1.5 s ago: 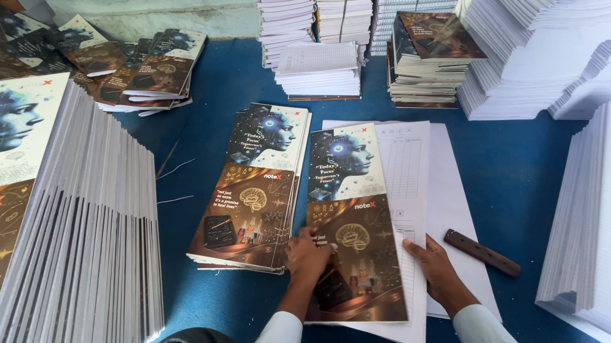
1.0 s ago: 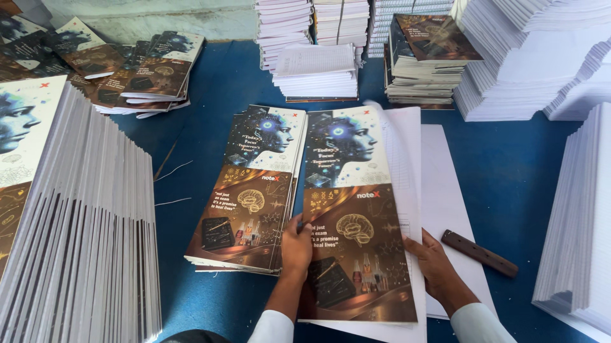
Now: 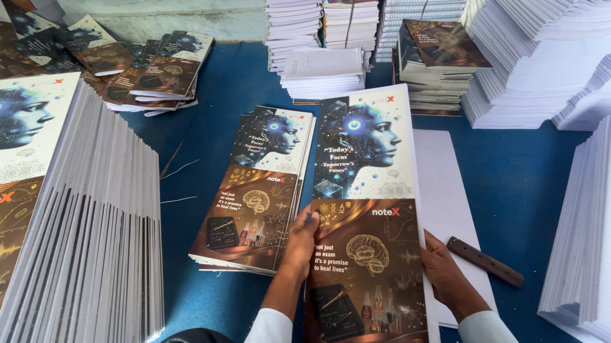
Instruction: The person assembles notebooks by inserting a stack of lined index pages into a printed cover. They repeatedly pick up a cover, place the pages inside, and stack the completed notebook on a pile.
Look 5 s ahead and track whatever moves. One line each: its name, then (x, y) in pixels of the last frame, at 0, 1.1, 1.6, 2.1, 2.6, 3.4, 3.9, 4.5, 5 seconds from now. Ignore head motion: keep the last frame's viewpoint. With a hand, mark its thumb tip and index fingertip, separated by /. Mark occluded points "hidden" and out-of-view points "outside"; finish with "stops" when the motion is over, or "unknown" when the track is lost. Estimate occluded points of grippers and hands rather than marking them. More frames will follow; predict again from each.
printed noteX notebook cover: (368, 210) (366, 209) (367, 207) (367, 206) (369, 206) (387, 210) (386, 213) (373, 211) (323, 204)
left hand: (315, 212)/(323, 203) (315, 211)/(321, 200) (316, 210)/(321, 200) (320, 210)/(325, 201) (322, 214)/(325, 204) (336, 214)/(333, 195) (346, 226)/(343, 208) (332, 214)/(333, 201) (284, 182)/(288, 162)
right hand: (408, 245)/(398, 229) (404, 251)/(396, 232) (401, 254)/(393, 240) (400, 257)/(393, 249) (405, 238)/(394, 231) (426, 229)/(415, 228) (430, 224)/(420, 224) (416, 219)/(413, 198) (397, 217)/(383, 203)

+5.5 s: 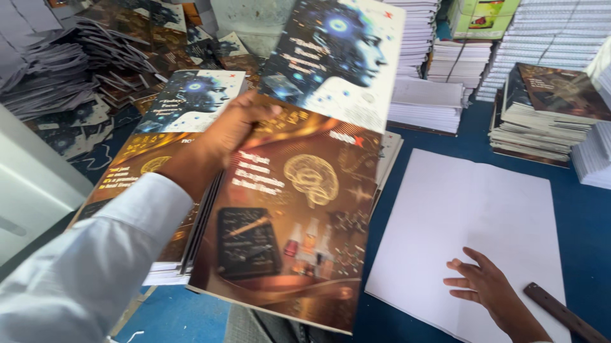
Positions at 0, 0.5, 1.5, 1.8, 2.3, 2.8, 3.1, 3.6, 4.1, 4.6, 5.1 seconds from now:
printed noteX notebook cover: (307, 148) (181, 130) (163, 155) (165, 154) (165, 158) (164, 161) (162, 157) (166, 143) stops
left hand: (278, 110)/(282, 97) (144, 99)/(155, 87) (134, 133)/(117, 127) (136, 133)/(119, 128) (138, 141)/(126, 146) (137, 145)/(126, 148) (143, 146)/(132, 148) (241, 121)/(243, 99) (371, 178)/(373, 166) (377, 252)/(380, 254) (377, 261)/(375, 263)
right hand: (459, 257)/(469, 254) (457, 286)/(461, 269) (444, 288)/(465, 276) (441, 291)/(463, 278) (441, 293)/(463, 279) (442, 294)/(461, 280) (439, 293)/(458, 278) (437, 296)/(451, 274) (436, 295)/(448, 272) (437, 302)/(449, 275) (431, 302)/(446, 276)

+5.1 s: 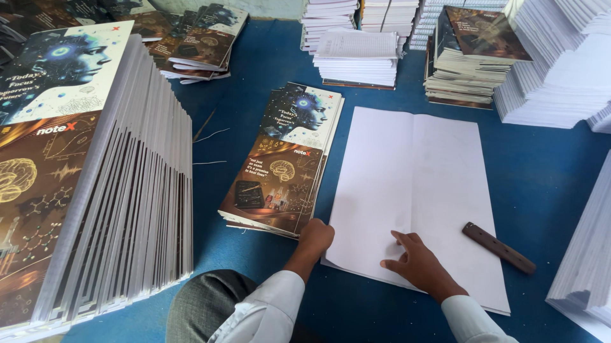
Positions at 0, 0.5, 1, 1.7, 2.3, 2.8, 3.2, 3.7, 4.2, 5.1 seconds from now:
left hand: (328, 231)/(326, 232) (349, 225)/(345, 229) (349, 223)/(347, 226) (358, 210)/(344, 223) (348, 214)/(343, 221) (344, 211)/(339, 216) (341, 211)/(333, 208) stops
right hand: (381, 263)/(394, 234) (360, 255)/(361, 239) (364, 245)/(362, 238) (379, 245)/(378, 252) (367, 253)/(366, 257) (442, 209)/(441, 209) (559, 219)/(593, 209) outside outside outside

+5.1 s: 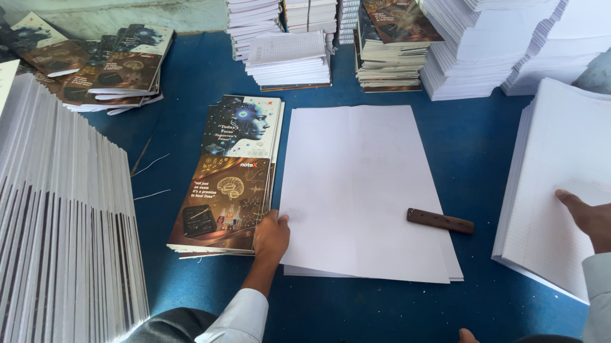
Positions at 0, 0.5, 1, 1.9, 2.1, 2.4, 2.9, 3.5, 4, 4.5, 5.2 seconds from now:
large white index sheet: (356, 189) (356, 189) (354, 189) (345, 191) (333, 192) (316, 194) (310, 191) (308, 193) (311, 187) stops
folded bundle of lined pages: (565, 189) (547, 192) (541, 192) (478, 172) (425, 180) (381, 189) (367, 189) (360, 192) (361, 190) stops
left hand: (285, 216)/(278, 215) (284, 215)/(276, 213) (282, 215)/(274, 213) (277, 210)/(272, 203) (277, 211)/(273, 203) (276, 209)/(275, 201) (276, 208)/(279, 201) (281, 212)/(286, 201) (303, 204)/(305, 202) (278, 192)/(292, 202) (313, 188)/(320, 193)
right hand: (557, 191)/(584, 209) (548, 200)/(564, 211) (551, 203)/(561, 212) (510, 164)/(513, 159) (451, 169)/(449, 162) (408, 178)/(408, 171) (394, 182)/(395, 177) (388, 183)/(391, 179) (388, 183)/(390, 184) (387, 186)/(391, 185) (387, 189)/(393, 188)

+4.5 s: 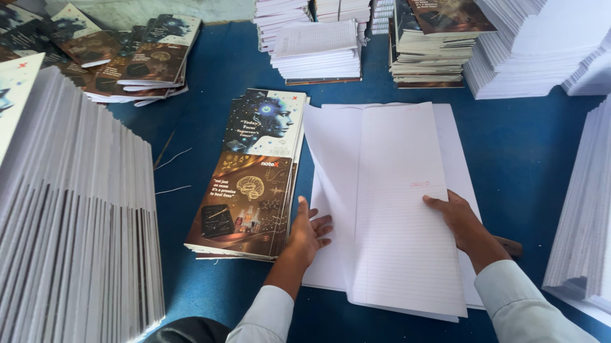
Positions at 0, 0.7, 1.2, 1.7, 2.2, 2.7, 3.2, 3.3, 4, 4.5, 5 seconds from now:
large white index sheet: (339, 195) (336, 194) (373, 198) (385, 205) (350, 204) (322, 202) (322, 193) (322, 192) (387, 204) (397, 182) (393, 190)
folded bundle of lined pages: (405, 208) (405, 208) (417, 207) (423, 193) (394, 210) (386, 200) (394, 202) (395, 201) (426, 150) hidden hidden
left hand: (303, 199)/(317, 209) (341, 197)/(347, 201) (379, 222)/(374, 211) (361, 213)/(361, 199) (347, 213)/(341, 203) (333, 203)/(347, 204) (331, 208)/(344, 208) (332, 201)/(344, 199) (379, 162)/(375, 140) (356, 148)/(356, 146) (352, 157)/(354, 154)
right hand: (426, 198)/(430, 196) (425, 201)/(432, 199) (425, 201)/(428, 199) (417, 207)/(422, 198) (408, 212)/(415, 201) (403, 206)/(410, 194) (403, 214)/(406, 194) (404, 206)/(407, 196) (418, 202)/(409, 194) (417, 201)/(404, 199) (414, 204)/(406, 194)

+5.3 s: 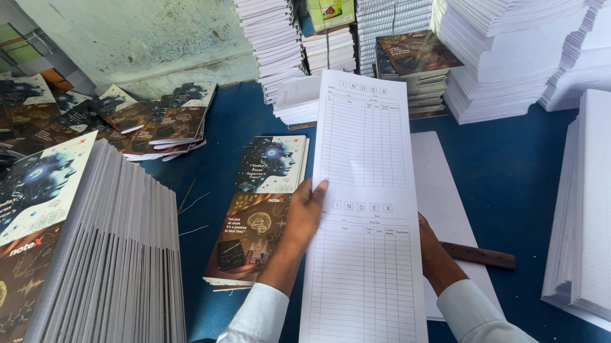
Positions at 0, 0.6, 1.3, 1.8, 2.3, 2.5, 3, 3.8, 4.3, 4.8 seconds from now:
large white index sheet: (365, 208) (362, 207) (357, 204) (360, 183) (354, 211) (360, 219) (371, 234) (378, 232) (390, 225) (386, 227)
printed noteX notebook cover: (259, 206) (259, 206) (259, 206) (259, 206) (259, 206) (259, 206) (259, 206) (259, 206) (259, 210) (271, 208)
left hand: (324, 182)/(329, 183) (320, 180)/(325, 185) (334, 193)/(336, 194) (332, 190)/(337, 189) (328, 197)/(330, 196) (332, 216)/(332, 216) (334, 267)/(334, 272) (306, 242)/(298, 239) (286, 258)/(275, 243) (296, 245)/(295, 250)
right hand: (386, 217)/(383, 213) (387, 216)/(381, 215) (382, 211)/(371, 209) (423, 191)/(385, 188) (375, 218)/(374, 213) (380, 222)/(381, 218) (391, 232)/(393, 231) (398, 235)/(403, 228) (412, 231)/(417, 227) (409, 232)/(413, 225)

